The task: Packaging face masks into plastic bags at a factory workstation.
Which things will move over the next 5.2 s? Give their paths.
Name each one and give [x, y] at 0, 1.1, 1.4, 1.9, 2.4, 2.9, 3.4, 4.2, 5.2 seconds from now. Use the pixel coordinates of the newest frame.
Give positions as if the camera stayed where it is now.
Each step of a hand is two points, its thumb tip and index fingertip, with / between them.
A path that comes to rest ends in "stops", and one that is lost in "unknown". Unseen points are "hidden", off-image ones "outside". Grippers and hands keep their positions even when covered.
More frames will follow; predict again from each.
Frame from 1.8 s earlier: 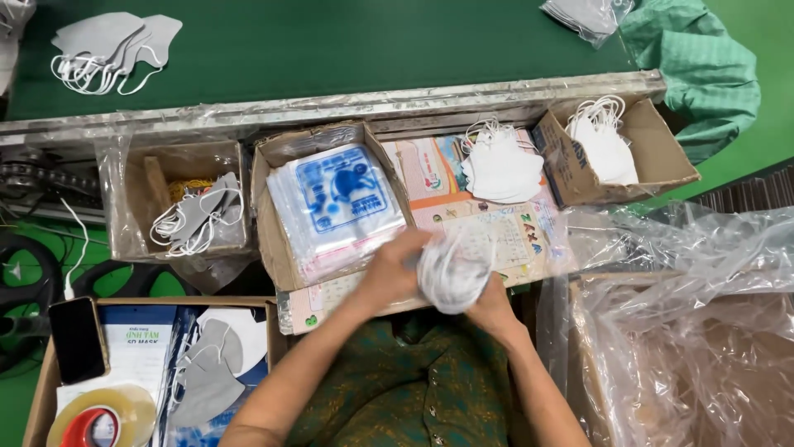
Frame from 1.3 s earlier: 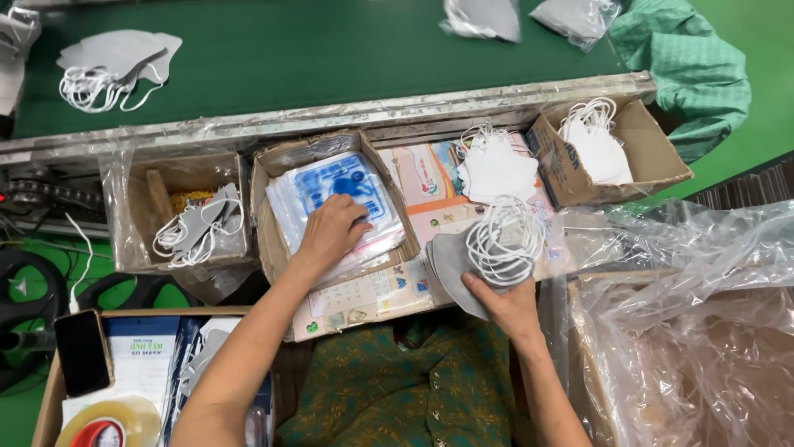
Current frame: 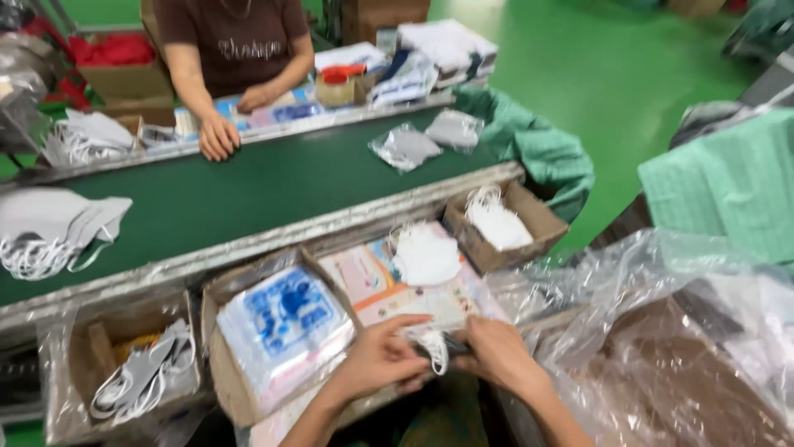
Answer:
stack of grey face masks: [434, 345] [439, 377] [448, 373] [460, 377] [460, 362] [454, 381] [446, 377] [451, 136] [451, 136]
clear plastic bag: [432, 338] [439, 374] [448, 363] [460, 374] [460, 359] [452, 377] [446, 375] [451, 136] [451, 136]
left hand: [422, 362]/[427, 317] [445, 385]/[454, 353] [443, 374]/[443, 321] [456, 386]/[455, 324] [451, 368]/[443, 315] [418, 353]/[435, 332] [419, 348]/[411, 344] [371, 327]/[379, 301] [401, 395]/[418, 315]
right hand: [458, 362]/[464, 344] [450, 385]/[448, 375] [476, 333]/[471, 315] [548, 326]/[549, 322] [647, 392]/[651, 378] [514, 374]/[497, 354] [500, 364]/[515, 365] [421, 307]/[421, 290] [404, 341]/[415, 313]

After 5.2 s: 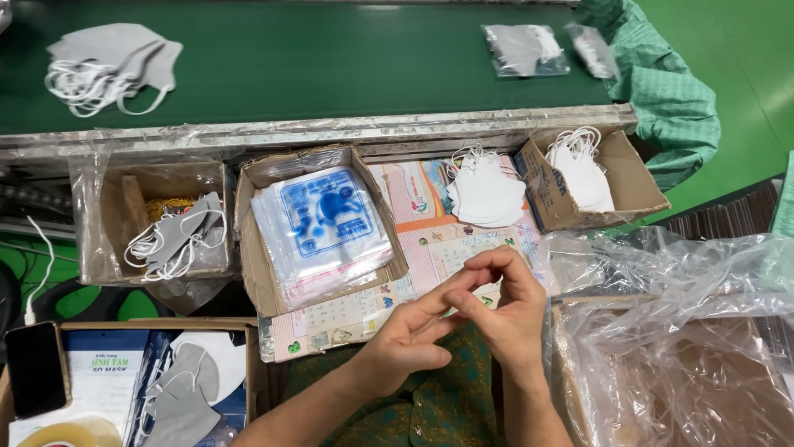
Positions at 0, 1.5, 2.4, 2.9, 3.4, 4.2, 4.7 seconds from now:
left hand: [439, 358]/[475, 272] [440, 365]/[475, 280] [434, 345]/[488, 283] [449, 302]/[476, 298] [442, 293]/[473, 296] [460, 314]/[478, 294] [434, 289]/[479, 301]
right hand: [450, 294]/[469, 266] [472, 283]/[471, 266] [485, 285]/[486, 266] [512, 299]/[519, 285] [504, 312]/[510, 300] [503, 316]/[508, 305] [505, 320]/[510, 307]

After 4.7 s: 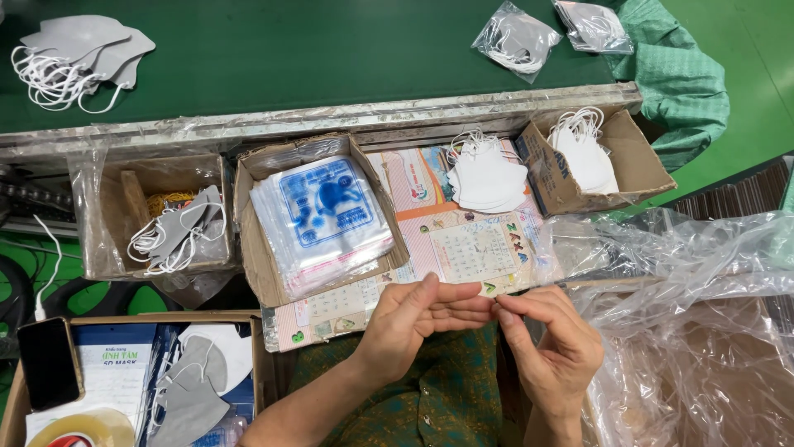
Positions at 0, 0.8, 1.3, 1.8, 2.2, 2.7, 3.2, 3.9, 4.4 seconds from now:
stack of grey face masks: [82, 55] [82, 55] [82, 55] [82, 55] [82, 55] [82, 55] [82, 55] [312, 81] [564, 435]
left hand: [430, 279]/[476, 290] [454, 317]/[484, 276] [453, 325]/[474, 274] [443, 335]/[465, 270] [441, 337]/[471, 274] [440, 333]/[474, 272] [316, 109]/[301, 90] [304, 107]/[303, 99] [366, 244]/[384, 225]
right hand: [503, 309]/[508, 296] [471, 310]/[477, 296] [459, 309]/[462, 294] [458, 307]/[460, 294] [488, 283]/[495, 283] [462, 310]/[488, 306] [503, 257]/[504, 250] [484, 246]/[493, 236] [512, 283]/[508, 242]

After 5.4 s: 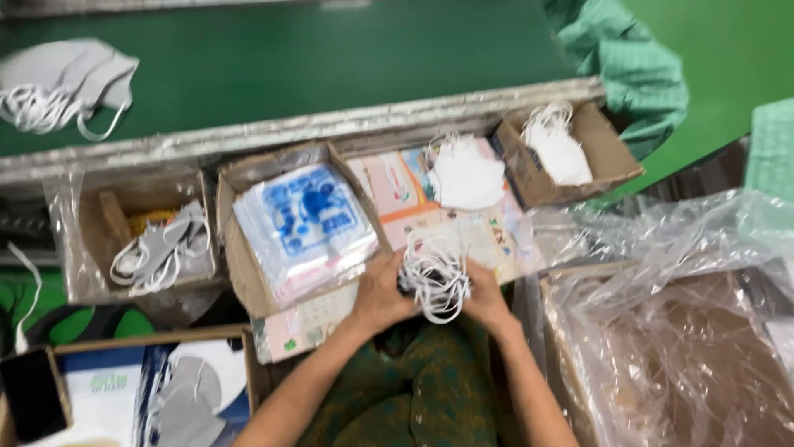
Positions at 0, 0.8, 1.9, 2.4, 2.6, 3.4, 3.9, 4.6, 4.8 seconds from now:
stack of grey face masks: [434, 278] [419, 292] [461, 248] [465, 281] [455, 282] [460, 327] [471, 347] [474, 331] [494, 337]
clear plastic bag: hidden [304, 235] [400, 244] [460, 272] [454, 276] [459, 320] [470, 337] [471, 326] [490, 333]
left hand: [435, 300]/[419, 250] [403, 290]/[409, 271] [404, 251]/[398, 229] [443, 298]/[447, 245] [451, 302]/[454, 250] [457, 307]/[468, 271] [467, 326]/[483, 265] [458, 318]/[460, 254] [473, 323]/[478, 263]
right hand: [440, 293]/[438, 266] [422, 303]/[419, 281] [446, 268]/[452, 255] [484, 298]/[486, 281] [474, 302]/[472, 276] [475, 304]/[477, 289] [493, 271]/[497, 262] [717, 385]/[726, 367] [642, 366]/[661, 333]

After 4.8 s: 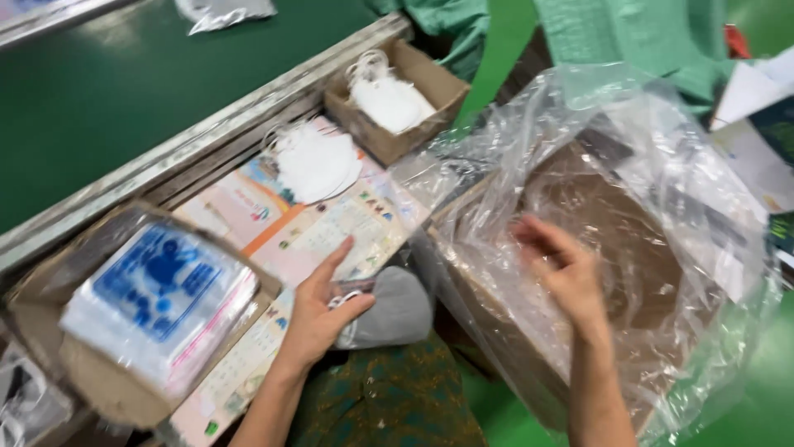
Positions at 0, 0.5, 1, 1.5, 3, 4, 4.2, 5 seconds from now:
stack of grey face masks: [387, 308] [394, 311] [395, 302] [308, 71] [274, 41] stops
clear plastic bag: [386, 304] [389, 308] [389, 300] [300, 69] [274, 41] stops
stack of grey face masks: outside outside outside outside [364, 233] [340, 295] [347, 316] [333, 292]
left hand: [371, 301]/[352, 242] [341, 302]/[344, 256] [302, 277]/[303, 285] [88, 178]/[11, 148] [331, 298]/[317, 267] [352, 311]/[338, 284] [354, 328]/[354, 300] [230, 288]/[225, 288]
right hand: [525, 257]/[528, 222] [426, 279]/[406, 263] [426, 256]/[431, 263] [314, 102]/[325, 79] [382, 223]/[389, 192] [346, 304]/[324, 263] [343, 310]/[324, 257] [334, 317]/[336, 271]

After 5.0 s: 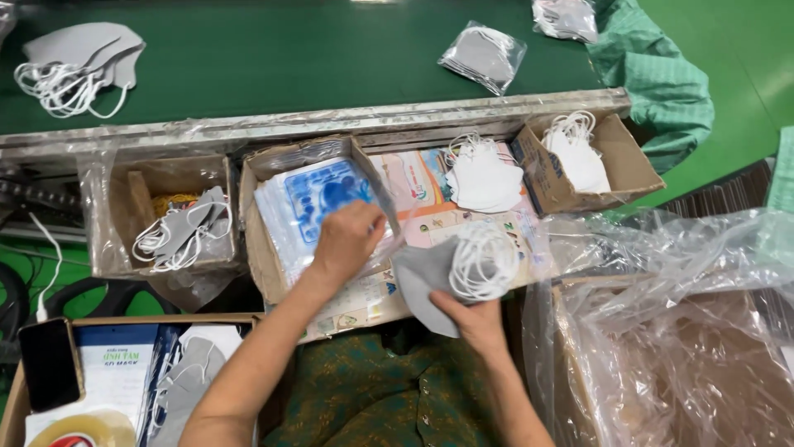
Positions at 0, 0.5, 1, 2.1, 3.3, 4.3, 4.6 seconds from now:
stack of grey face masks: [454, 273] [418, 261] [407, 271] [445, 346] [473, 333] [470, 325] [440, 217]
clear plastic bag: [333, 217] [451, 253] [428, 274] [471, 342] [489, 326] [474, 316] [441, 209]
left hand: [381, 221]/[378, 218] [430, 265]/[430, 219] [395, 276]/[412, 215] [472, 327]/[487, 300] [486, 318]/[491, 260] [438, 258]/[431, 266] [356, 183]/[356, 163]
right hand: [437, 295]/[457, 260] [457, 267]/[463, 255] [464, 312]/[474, 296] [481, 333]/[484, 323] [701, 410]/[711, 396] [549, 308]/[543, 314] [480, 212]/[501, 220]

